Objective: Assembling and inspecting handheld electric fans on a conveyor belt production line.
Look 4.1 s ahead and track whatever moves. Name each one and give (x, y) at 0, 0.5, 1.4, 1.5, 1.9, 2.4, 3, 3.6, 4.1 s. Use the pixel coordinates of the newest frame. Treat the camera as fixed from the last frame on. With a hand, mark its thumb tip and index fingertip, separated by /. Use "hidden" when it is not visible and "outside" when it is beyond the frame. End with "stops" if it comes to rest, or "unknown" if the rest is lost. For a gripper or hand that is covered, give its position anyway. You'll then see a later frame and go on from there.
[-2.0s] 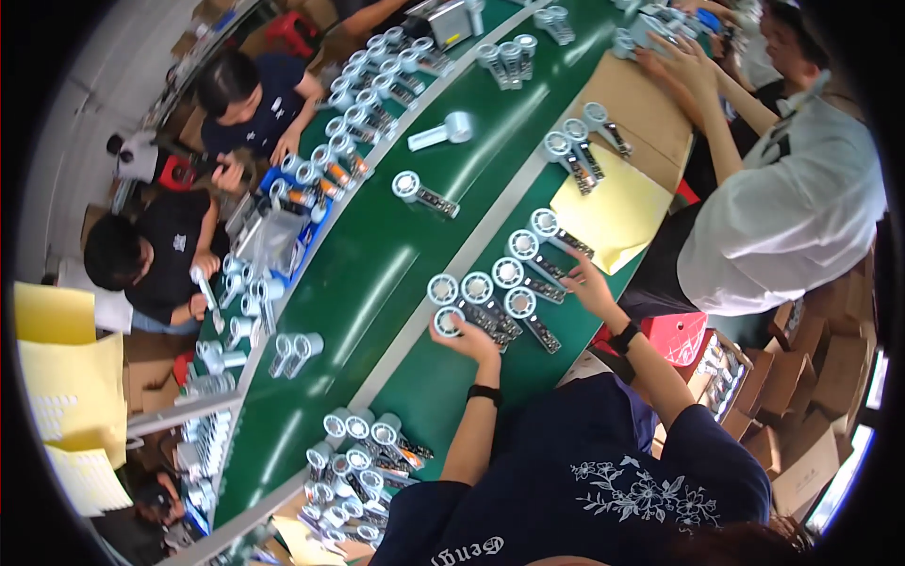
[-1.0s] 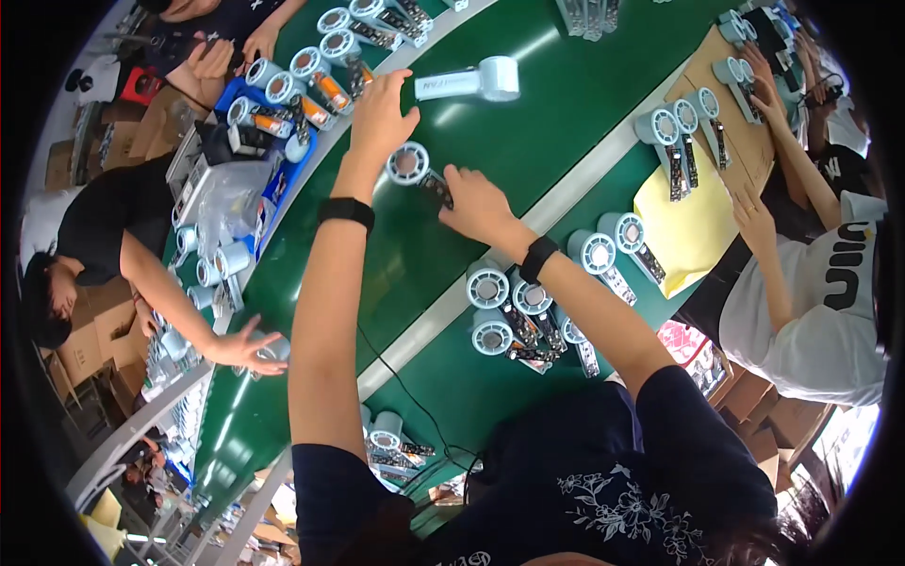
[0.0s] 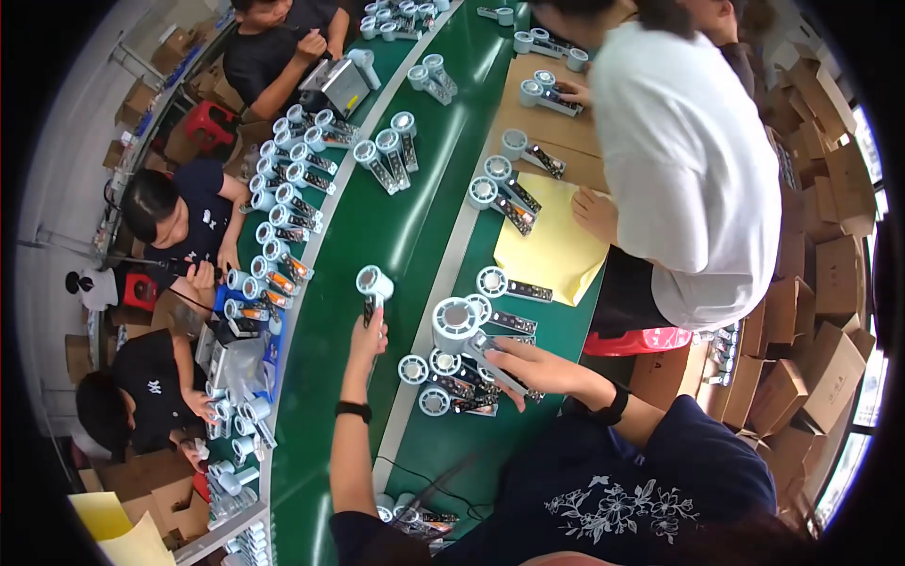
light blue handheld fan with exposed circuit board: (472, 337) (520, 366) (430, 539) (430, 544) (437, 549) (446, 551) (439, 522) (439, 509) (436, 531)
light blue handheld fan with exposed circuit board: (372, 294) (403, 411) outside outside outside outside (420, 564) (423, 550) (423, 565)
left hand: (380, 317)/(382, 328) (395, 425)/(409, 394) outside/(427, 546) outside/(420, 546) outside/(414, 550) outside/(425, 553) (451, 559)/(414, 549) (456, 551)/(417, 542) (453, 565)/(427, 546)
right hand: (485, 366)/(484, 372) (538, 374)/(531, 394) (467, 531)/(439, 520) (468, 535)/(441, 523) (475, 541)/(448, 528) (482, 544)/(454, 528) (470, 523)/(444, 507) (472, 509)/(444, 498) (470, 525)/(446, 511)

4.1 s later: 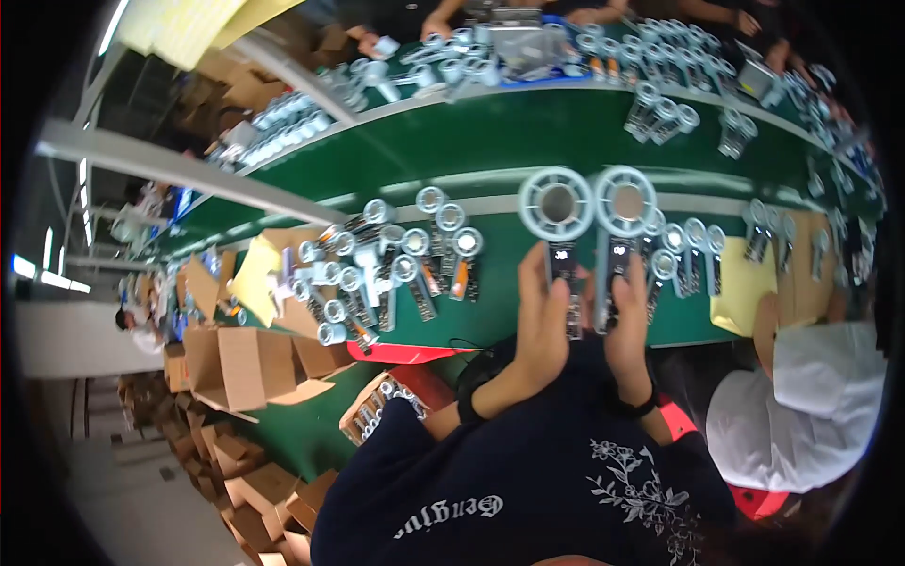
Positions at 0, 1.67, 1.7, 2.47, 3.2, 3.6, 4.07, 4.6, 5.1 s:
light blue handheld fan with exposed circuit board: (619, 238) (622, 248) (621, 251) (604, 253) (696, 270) (742, 279) (755, 280) (739, 271) (743, 252)
light blue handheld fan with exposed circuit board: (560, 241) (548, 251) (546, 253) (515, 242) (544, 242) (562, 238) (554, 226) (638, 231) (749, 274)
left hand: (559, 280)/(556, 246) (546, 273)/(545, 246) (549, 277)/(545, 248) (530, 277)/(523, 250) (557, 273)/(563, 258) (566, 260)/(570, 250) (555, 240)/(556, 239) (632, 241)/(632, 241) (674, 253)/(680, 243)
right hand: (621, 277)/(607, 251) (612, 273)/(607, 252) (613, 276)/(608, 255) (602, 294)/(612, 259) (680, 307)/(688, 279) (734, 304)/(732, 289) (752, 296)/(740, 296) (738, 273)/(731, 277) (741, 262)/(740, 265)

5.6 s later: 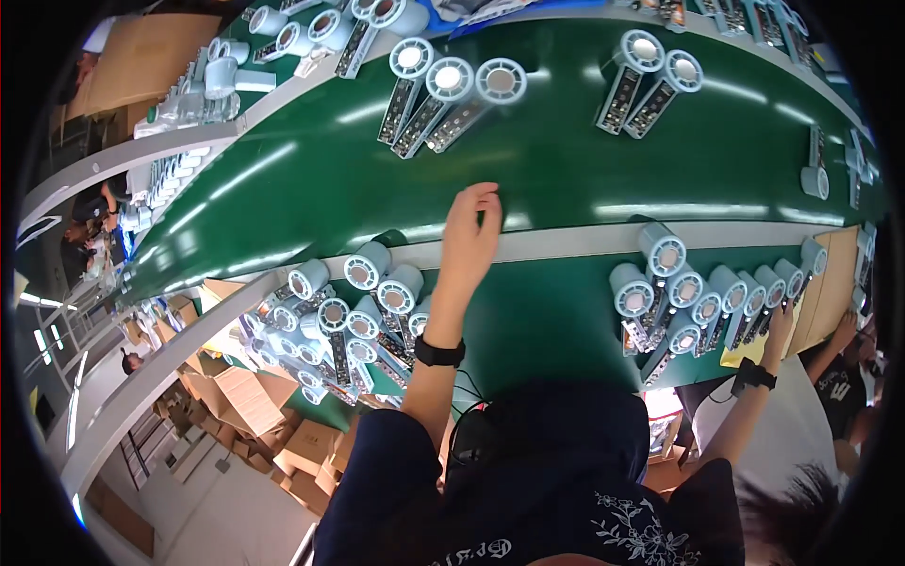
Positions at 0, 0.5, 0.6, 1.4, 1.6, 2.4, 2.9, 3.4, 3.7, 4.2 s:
light blue handheld fan with exposed circuit board: (481, 100) (481, 100) (481, 100) (456, 155) (492, 211) (494, 247) (475, 252) (520, 306) (499, 369) (520, 429)
light blue handheld fan with exposed circuit board: (814, 167) (814, 167) (814, 167) (814, 167) (814, 167) (741, 153) (749, 164) (753, 452) (690, 527) outside
left hand: (494, 205)/(491, 190) (415, 163)/(389, 142) (425, 162)/(403, 135) (505, 170)/(496, 168) (523, 228)/(538, 223) (518, 275)/(523, 270) (492, 295)/(502, 285) (548, 456)/(576, 392) (535, 533)/(561, 485) outside/(557, 542)
right hand: (776, 295)/(782, 290) (801, 285)/(809, 269) (782, 273)/(784, 252) (573, 204)/(562, 182) (644, 215)/(633, 184) (754, 154)/(757, 123) (730, 167)/(738, 163) (734, 441)/(724, 410) (679, 509)/(688, 469) (630, 550)/(642, 524)

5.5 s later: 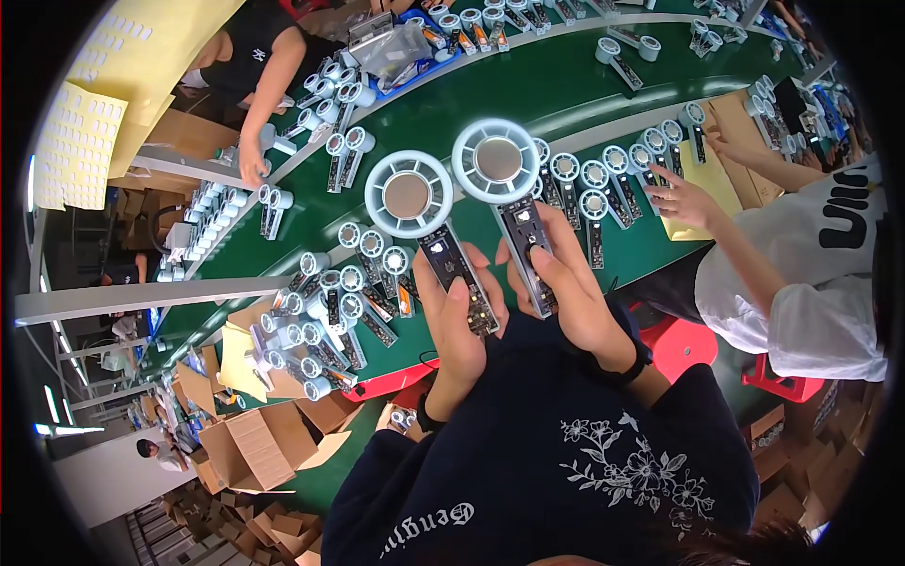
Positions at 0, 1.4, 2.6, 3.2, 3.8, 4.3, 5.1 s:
light blue handheld fan with exposed circuit board: (430, 232) (431, 233) (437, 246) (449, 233) (519, 201) (555, 155) (539, 199)
light blue handheld fan with exposed circuit board: (512, 202) (510, 201) hidden (540, 198) (623, 188) (648, 196) (648, 190)
light blue handheld fan with exposed circuit board: (617, 61) (617, 61) (617, 61) (617, 61) (617, 61) (617, 61) (499, 73)
left hand: (455, 277)/(447, 232) (455, 274)/(450, 234) (464, 278)/(464, 241) (475, 262)/(474, 225) (528, 203)/(535, 212) (572, 163)/(571, 171) (507, 191)/(510, 192)

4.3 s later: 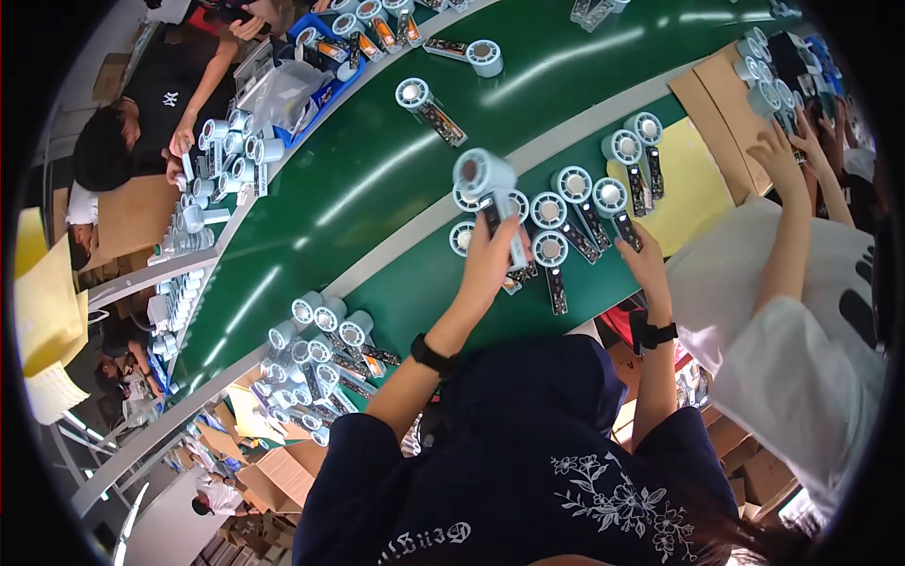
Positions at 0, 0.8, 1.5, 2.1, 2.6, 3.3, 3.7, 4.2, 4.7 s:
light blue handheld fan with exposed circuit board: (491, 198) (480, 251) (480, 251) (480, 251) hidden hidden hidden hidden hidden
light blue handheld fan with exposed circuit board: (426, 108) (400, 115) (529, 179) (567, 208) (414, 406) outside outside (359, 559) (366, 550)
light blue handheld fan with exposed circuit board: (470, 55) (470, 55) (427, 72) (392, 181) (364, 447) (339, 520) (332, 517) (334, 524) (338, 528)
left hand: (510, 217)/(511, 221) (433, 282)/(440, 270) (395, 117)/(395, 99) (383, 195)/(399, 195) (365, 364)/(383, 333) (379, 455)/(378, 407) (373, 451)/(368, 400) stops
right hand: (618, 240)/(622, 226) (411, 155)/(417, 134) (535, 231)/(530, 218) (529, 217)/(507, 212) (430, 346)/(408, 317) (450, 454)/(428, 390) (435, 446)/(410, 393) stops

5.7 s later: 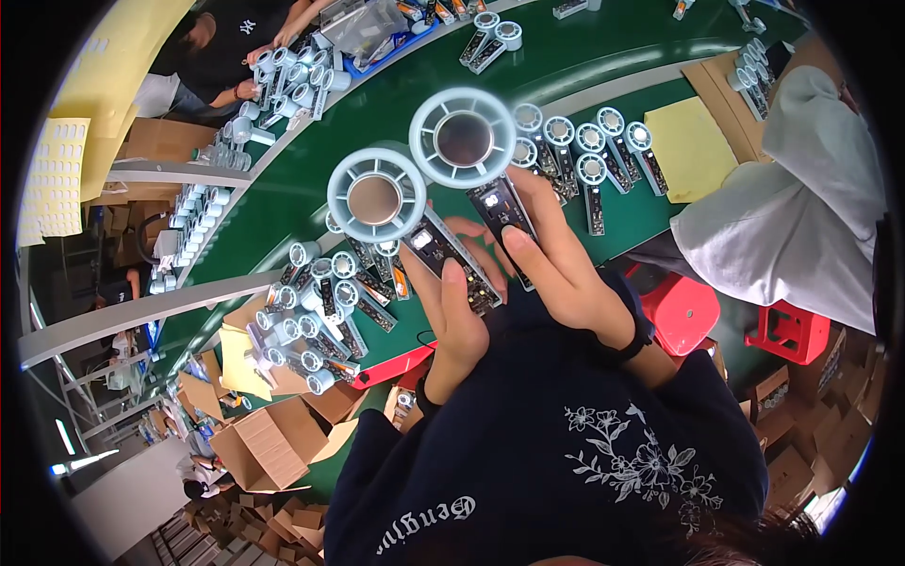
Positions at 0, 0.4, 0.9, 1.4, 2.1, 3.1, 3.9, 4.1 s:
light blue handheld fan with exposed circuit board: (478, 173) (481, 178) (501, 173) (526, 150) (691, 132) (674, 148) (656, 118) (626, 82)
light blue handheld fan with exposed circuit board: (404, 224) (405, 237) (413, 225) (462, 195) (627, 55) (633, 47) (617, 88) (593, 77)
left hand: (446, 262)/(426, 204) (434, 261)/(429, 208) (439, 254)/(435, 205) (454, 235)/(456, 195) (581, 116)/(581, 107) (614, 78)/(614, 83) (607, 118)/(605, 109) (534, 89)/(532, 75)
right hand: (514, 232)/(498, 169) (516, 220)/(505, 172) (521, 221)/(521, 168) (539, 204)/(541, 154) (687, 158)/(682, 150) (673, 165)/(671, 164) (658, 136)/(658, 124) (587, 93)/(582, 87)

